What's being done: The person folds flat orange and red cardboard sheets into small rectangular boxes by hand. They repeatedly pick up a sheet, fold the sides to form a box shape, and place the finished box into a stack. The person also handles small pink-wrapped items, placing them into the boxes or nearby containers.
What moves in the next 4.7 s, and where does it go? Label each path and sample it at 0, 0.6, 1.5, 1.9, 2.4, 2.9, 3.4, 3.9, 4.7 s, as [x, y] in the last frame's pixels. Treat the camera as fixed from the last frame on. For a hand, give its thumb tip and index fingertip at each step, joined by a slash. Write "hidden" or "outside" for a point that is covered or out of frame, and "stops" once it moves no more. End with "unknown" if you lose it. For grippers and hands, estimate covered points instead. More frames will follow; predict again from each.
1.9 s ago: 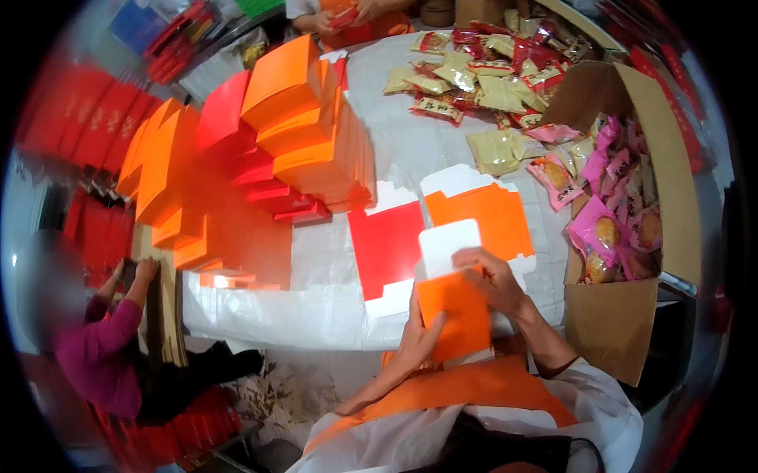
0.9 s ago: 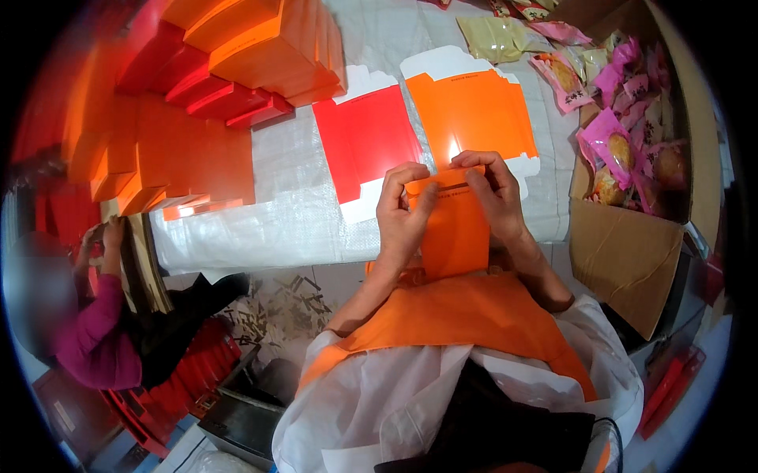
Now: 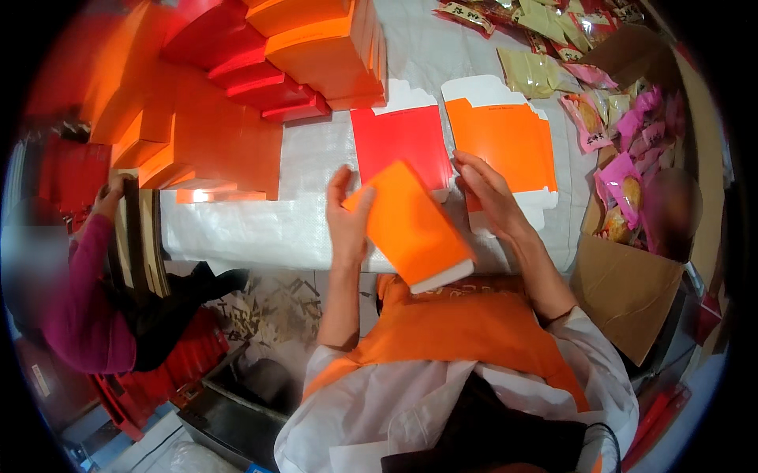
orange cardboard box: [409, 225] [396, 216] [432, 256] [395, 200] [423, 165] [416, 174] [411, 158] [427, 155] [469, 211]
flat red cardboard sheets: [400, 142] [399, 142] [435, 56] [427, 60] stops
beige snack packet: [528, 72] [528, 72] [528, 72] [517, 65] [519, 52] [498, 52] [504, 39] [461, 89] hidden
left hand: [380, 191]/[359, 173] [356, 168]/[362, 168] [385, 215]/[390, 204] [358, 202]/[352, 176] [395, 205]/[362, 173] [391, 208]/[359, 181] [393, 196]/[351, 178] [412, 197]/[371, 174] [441, 245]/[415, 207]
right hand: [467, 169]/[455, 161] [435, 148]/[436, 156] [454, 60]/[456, 65] [507, 80]/[513, 53] [541, 43]/[548, 36] [501, 69]/[508, 31] [500, 61]/[518, 15] [463, 105]/[468, 68] [492, 168]/[488, 149]

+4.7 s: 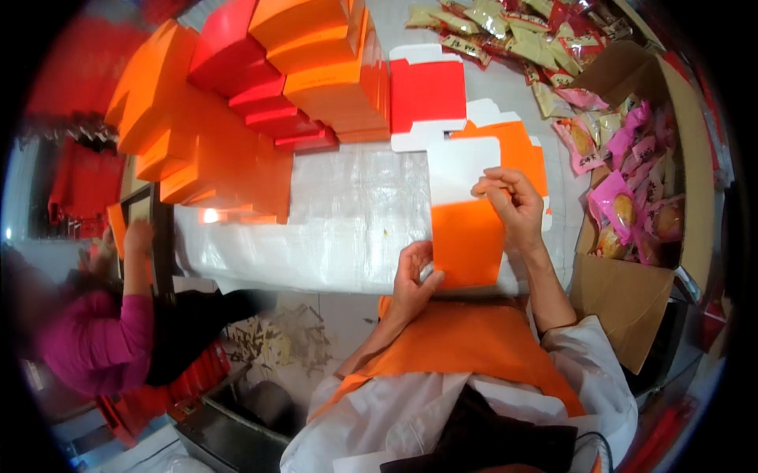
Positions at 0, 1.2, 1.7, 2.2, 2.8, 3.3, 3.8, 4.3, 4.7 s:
orange cardboard box: [467, 236] [456, 281] [455, 281] [433, 249] [326, 187] stops
orange cardboard box: [516, 154] [516, 154] [516, 154] [516, 154] [516, 154] [511, 174] [503, 190] [505, 190] [456, 189]
left hand: [440, 268]/[416, 232] [445, 245]/[433, 237] [433, 247]/[434, 249] [405, 265]/[388, 238] [383, 214]/[373, 198] [489, 204]/[471, 180] [475, 190]/[483, 196] [471, 197]/[471, 185] [441, 202]/[439, 198]
right hand: [485, 194]/[482, 176] [475, 242]/[478, 230] [475, 241]/[469, 239] [480, 217]/[474, 206] [515, 197]/[522, 174] [487, 236]/[505, 204] [525, 244]/[515, 236] [524, 225]/[508, 207] [464, 245]/[459, 238]

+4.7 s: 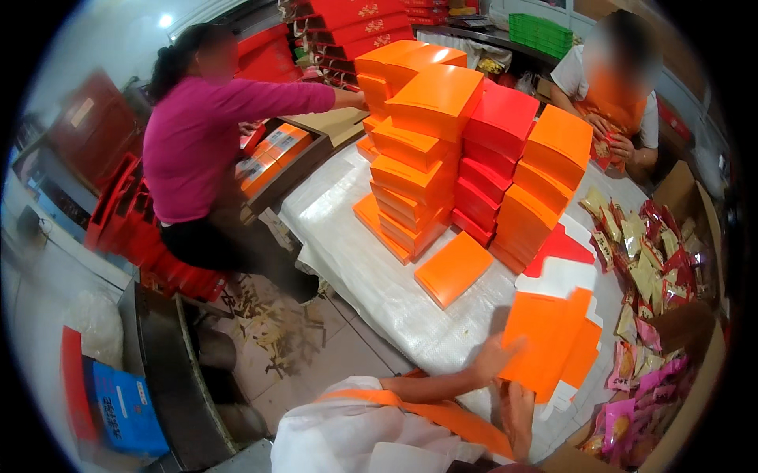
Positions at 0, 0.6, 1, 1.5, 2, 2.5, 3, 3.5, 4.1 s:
orange cardboard box: [545, 337] [515, 385] [503, 403] [505, 399] [511, 393] [514, 400] [528, 327] [530, 337] [529, 337]
pink snack packet: [623, 365] [623, 365] [623, 365] [623, 365] [623, 365] [623, 365] [622, 358] [606, 362] [573, 344]
right hand: [508, 380]/[506, 374] [553, 364]/[558, 348] [546, 374]/[534, 380] [537, 381]/[538, 376] [534, 378]/[533, 372] [535, 382]/[530, 376] [611, 360]/[630, 348] [611, 364]/[626, 348] [564, 365]/[571, 354]

